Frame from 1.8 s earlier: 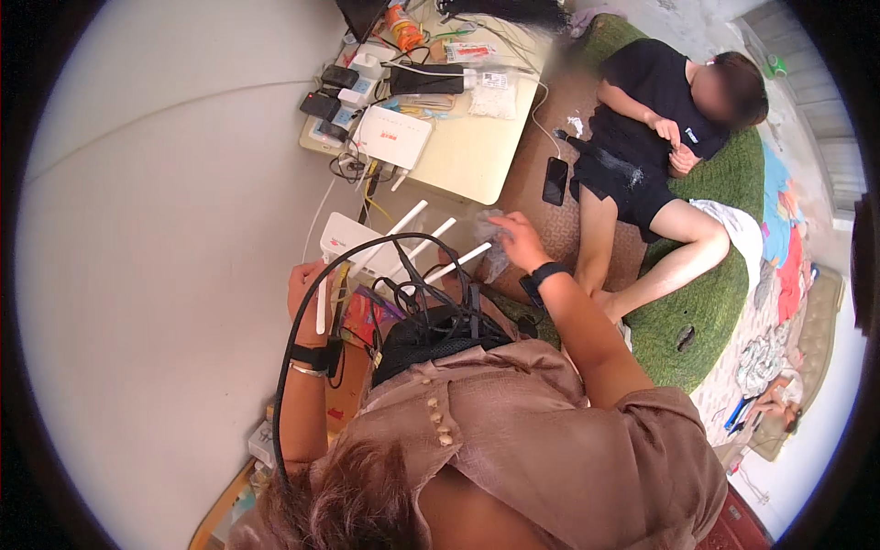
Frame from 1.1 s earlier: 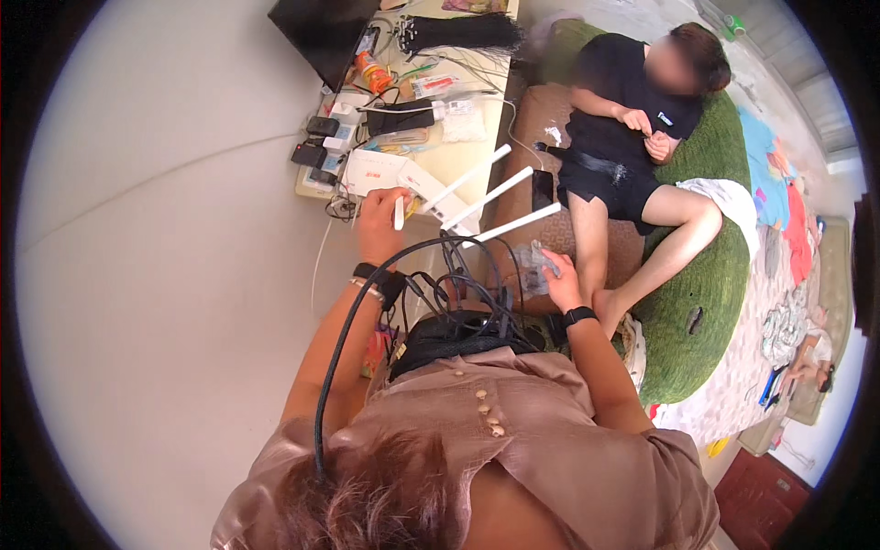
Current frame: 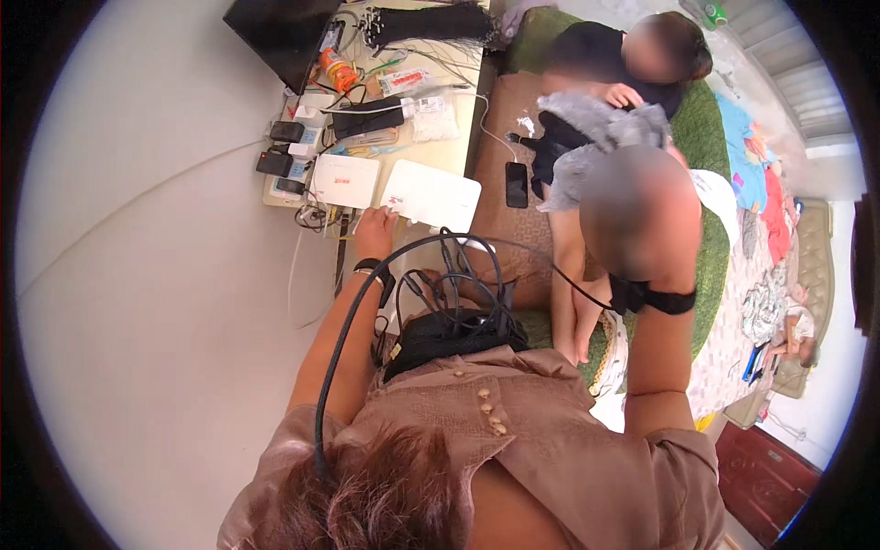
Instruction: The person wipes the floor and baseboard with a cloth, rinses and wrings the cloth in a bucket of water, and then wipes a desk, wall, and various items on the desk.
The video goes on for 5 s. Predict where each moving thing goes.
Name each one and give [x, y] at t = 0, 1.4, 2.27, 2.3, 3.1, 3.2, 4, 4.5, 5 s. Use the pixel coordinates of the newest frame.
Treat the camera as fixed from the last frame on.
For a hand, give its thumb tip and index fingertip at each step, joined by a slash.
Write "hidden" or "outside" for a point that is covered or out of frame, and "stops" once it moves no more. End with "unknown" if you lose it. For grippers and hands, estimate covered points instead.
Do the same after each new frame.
white router with four antennas: [432, 195] [414, 193] stops
grey cloth: [594, 137] [643, 365] [572, 486] [570, 480] [473, 515] outside hidden hidden hidden
left hand: [393, 211]/[387, 210] [382, 238]/[369, 216] [388, 297]/[389, 291] [392, 298]/[394, 291] unknown
right hand: [646, 165]/[651, 133] [682, 388]/[696, 348] [585, 486]/[603, 471] [581, 484]/[599, 470] outside unknown

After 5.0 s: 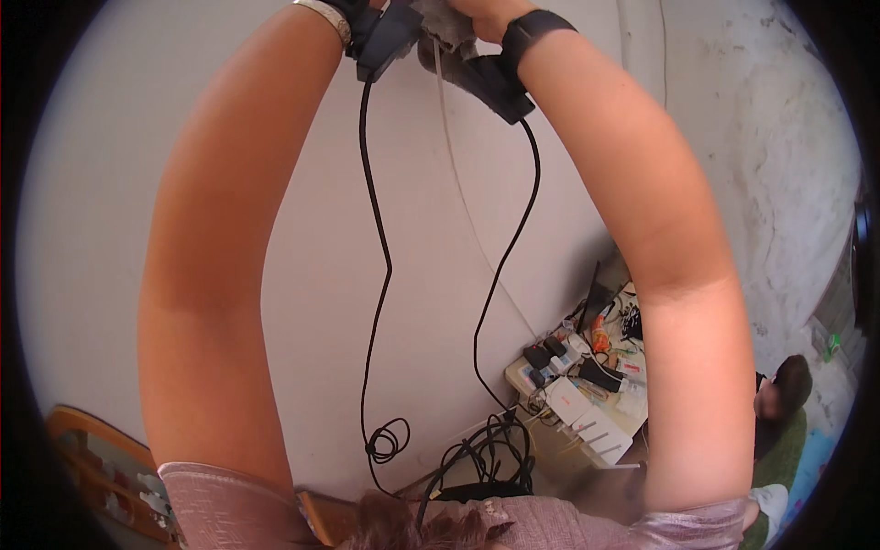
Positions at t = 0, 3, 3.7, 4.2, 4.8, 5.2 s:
grey cloth: [443, 23] [587, 164] [520, 105] [553, 222] [460, 401] [285, 506]
left hand: outside outside [213, 350]/[230, 341] [228, 448]/[243, 442] outside unknown
right hand: outside [613, 149]/[610, 148] [490, 87]/[488, 75] [581, 206]/[567, 199] [466, 376]/[452, 375] [262, 481]/[257, 473]

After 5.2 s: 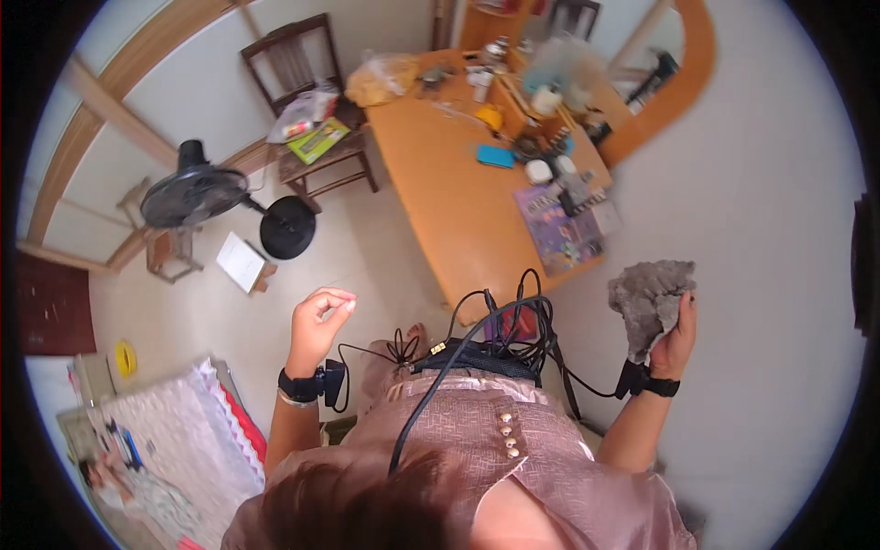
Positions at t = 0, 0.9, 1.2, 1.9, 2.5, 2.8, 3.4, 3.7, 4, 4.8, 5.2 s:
grey cloth: [648, 300] [383, 172] [255, 192] [128, 236] [79, 259] [76, 247] [76, 251] [77, 279] [91, 308] [140, 349] [140, 349]
left hand: [349, 302]/[348, 308] [236, 448]/[241, 456] [177, 470]/[168, 467] unknown
right hand: [687, 291]/[682, 274] [364, 140]/[353, 139] [220, 172]/[213, 175] [99, 222]/[98, 226] [60, 252]/[60, 255] [60, 241]/[59, 242] [61, 248]/[63, 248] [64, 280]/[66, 281] [78, 312]/[80, 311] [125, 344]/[127, 341] [135, 335]/[137, 330]

